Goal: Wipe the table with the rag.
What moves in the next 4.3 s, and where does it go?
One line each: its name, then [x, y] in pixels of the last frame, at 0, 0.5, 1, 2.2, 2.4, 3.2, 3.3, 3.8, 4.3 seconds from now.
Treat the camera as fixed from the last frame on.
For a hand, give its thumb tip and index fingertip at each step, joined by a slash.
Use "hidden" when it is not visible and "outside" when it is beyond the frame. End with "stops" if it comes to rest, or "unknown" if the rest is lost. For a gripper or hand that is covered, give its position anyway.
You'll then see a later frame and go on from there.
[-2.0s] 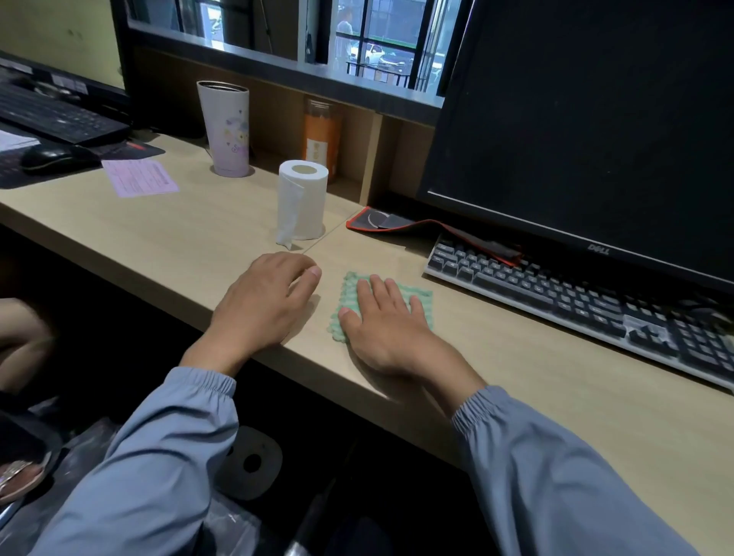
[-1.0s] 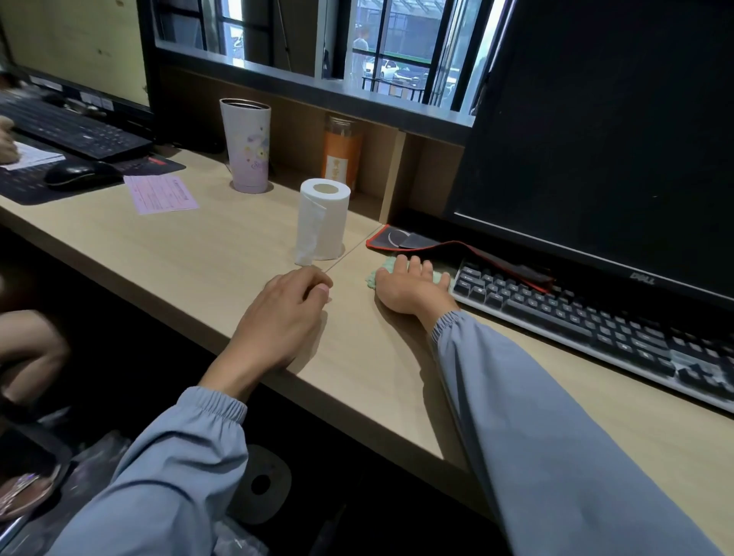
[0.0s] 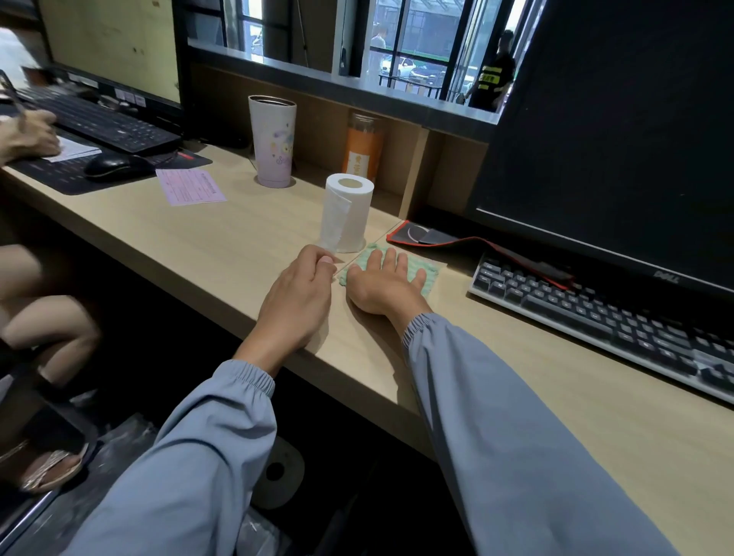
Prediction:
green striped rag: [388, 272] [366, 304] [338, 331] [327, 336] [323, 333] [376, 362] [403, 378] [380, 361] [412, 370]
left hand: [323, 256]/[335, 264] [306, 244]/[325, 257] [269, 227]/[307, 249] [284, 222]/[319, 264] [288, 224]/[319, 268] [340, 268]/[332, 284] [339, 276]/[333, 284] [360, 299]/[348, 303] [361, 308]/[350, 297]
right hand: [354, 266]/[378, 250] [330, 298]/[352, 274] [293, 352]/[304, 301] [334, 376]/[283, 339] [327, 377]/[279, 340] [400, 416]/[337, 374] [424, 440]/[364, 394] [387, 424]/[341, 371] [390, 389]/[369, 343]

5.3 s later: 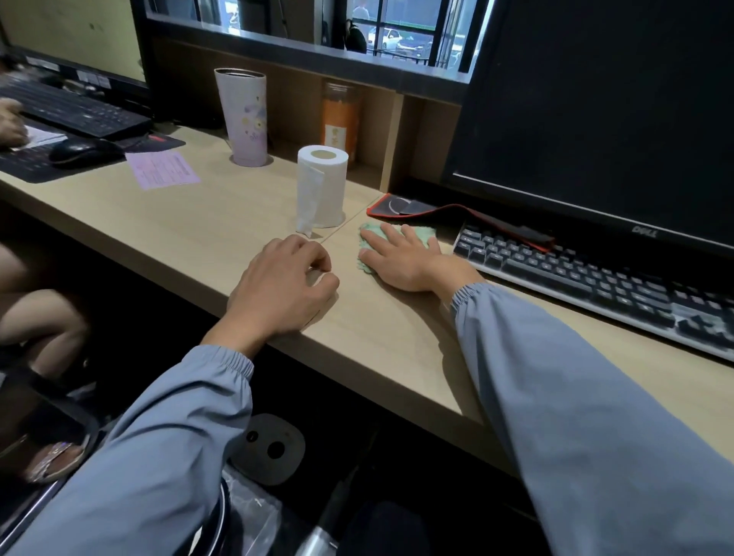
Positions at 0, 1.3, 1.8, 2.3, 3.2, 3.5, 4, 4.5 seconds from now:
green striped rag: [397, 248] [385, 335] [386, 333] [469, 365] [469, 299] [529, 322] [643, 368] outside
left hand: [330, 272]/[327, 267] [319, 264]/[324, 274] [321, 260]/[321, 271] [318, 261]/[322, 272] [327, 277]/[329, 274] [328, 276]/[330, 274] [331, 280]/[330, 277] [415, 300]/[412, 300]
right hand: [362, 251]/[363, 230] [345, 347]/[334, 299] [343, 362]/[341, 309] [444, 374]/[431, 326] [439, 295]/[438, 268] [497, 318]/[494, 288] [608, 361]/[600, 324] [714, 398]/[703, 359]

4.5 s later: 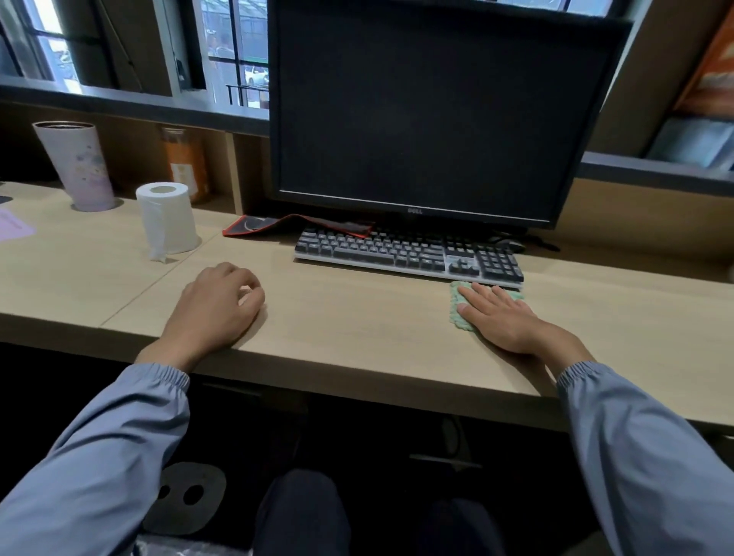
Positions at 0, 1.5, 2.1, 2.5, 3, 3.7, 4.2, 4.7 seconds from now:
green striped rag: [486, 306] [490, 347] [327, 322] [237, 308] [184, 305] [300, 332] [453, 358] [586, 370]
left hand: [257, 289]/[258, 292] [365, 348]/[361, 348] [235, 337]/[235, 334] [149, 338]/[151, 331] [93, 342]/[102, 330] [226, 329]/[232, 318] [380, 330]/[376, 324] [498, 346]/[489, 336]
right hand: [462, 305]/[461, 285] [460, 347]/[455, 317] [289, 328]/[298, 298] [191, 313]/[210, 285] [129, 311]/[153, 283] [263, 339]/[269, 305] [429, 363]/[420, 326] [565, 374]/[550, 338]

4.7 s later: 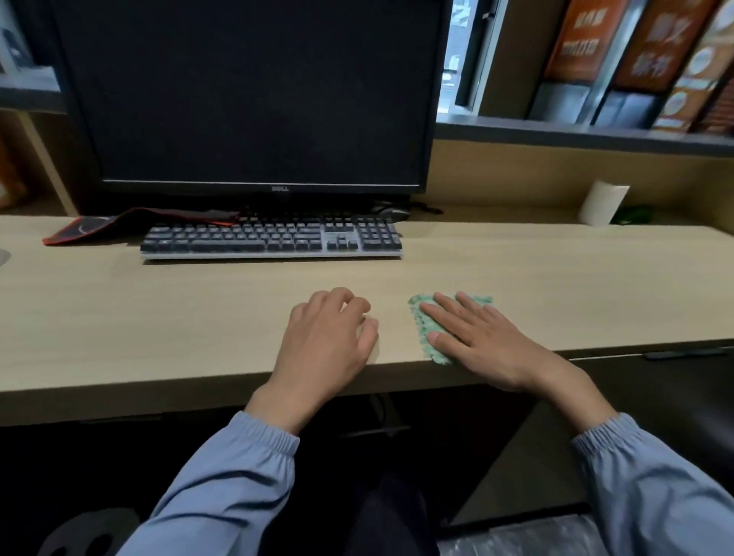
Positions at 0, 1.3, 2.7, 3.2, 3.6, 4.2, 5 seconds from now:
green striped rag: [452, 326] [430, 235] [484, 293] [506, 321] [478, 278] [450, 229] [442, 228]
left hand: [367, 319]/[362, 310] [400, 307]/[385, 305] [394, 308]/[386, 302] [393, 306]/[387, 304] [393, 304]/[387, 300] [387, 291]/[387, 296] [386, 290]/[387, 299]
right hand: [432, 334]/[421, 301] [410, 236]/[410, 224] [467, 300]/[457, 275] [491, 332]/[474, 301] [460, 284]/[451, 262] [429, 231]/[430, 222] [421, 227]/[424, 217]

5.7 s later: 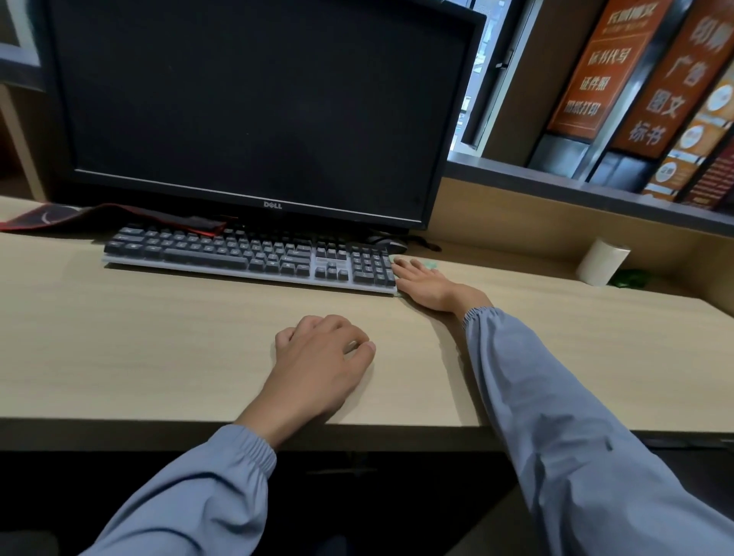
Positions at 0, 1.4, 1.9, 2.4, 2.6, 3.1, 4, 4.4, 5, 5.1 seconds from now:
green striped rag: [414, 273] [517, 391] [461, 393] [316, 377] [237, 369] [55, 348] [31, 264] [17, 252] outside outside
left hand: [369, 335]/[371, 341] [367, 349]/[366, 342] [363, 342]/[366, 334] [242, 332]/[250, 324] [134, 340]/[140, 335] outside outside outside outside outside
right hand: [396, 278]/[391, 263] [506, 400]/[488, 364] [444, 401]/[428, 360] [283, 393]/[274, 348] [200, 389]/[194, 343] outside outside outside outside outside

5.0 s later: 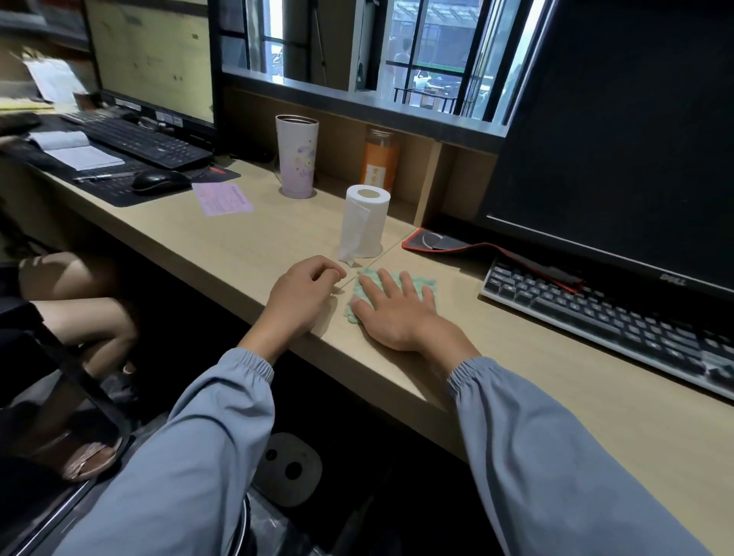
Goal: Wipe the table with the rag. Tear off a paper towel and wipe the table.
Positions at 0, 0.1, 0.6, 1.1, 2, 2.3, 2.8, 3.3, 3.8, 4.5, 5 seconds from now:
green striped rag: [391, 298] [384, 308] [353, 344] [461, 416] outside outside outside outside outside outside outside
left hand: [333, 272]/[346, 279] [329, 268]/[345, 275] [323, 271]/[343, 279] [437, 315]/[449, 329] outside outside outside outside outside outside [669, 342]/[661, 348]
right hand: [355, 296]/[362, 274] [346, 306]/[351, 282] [327, 364]/[313, 321] [449, 434]/[420, 382] outside outside outside outside outside outside [719, 345]/[694, 348]

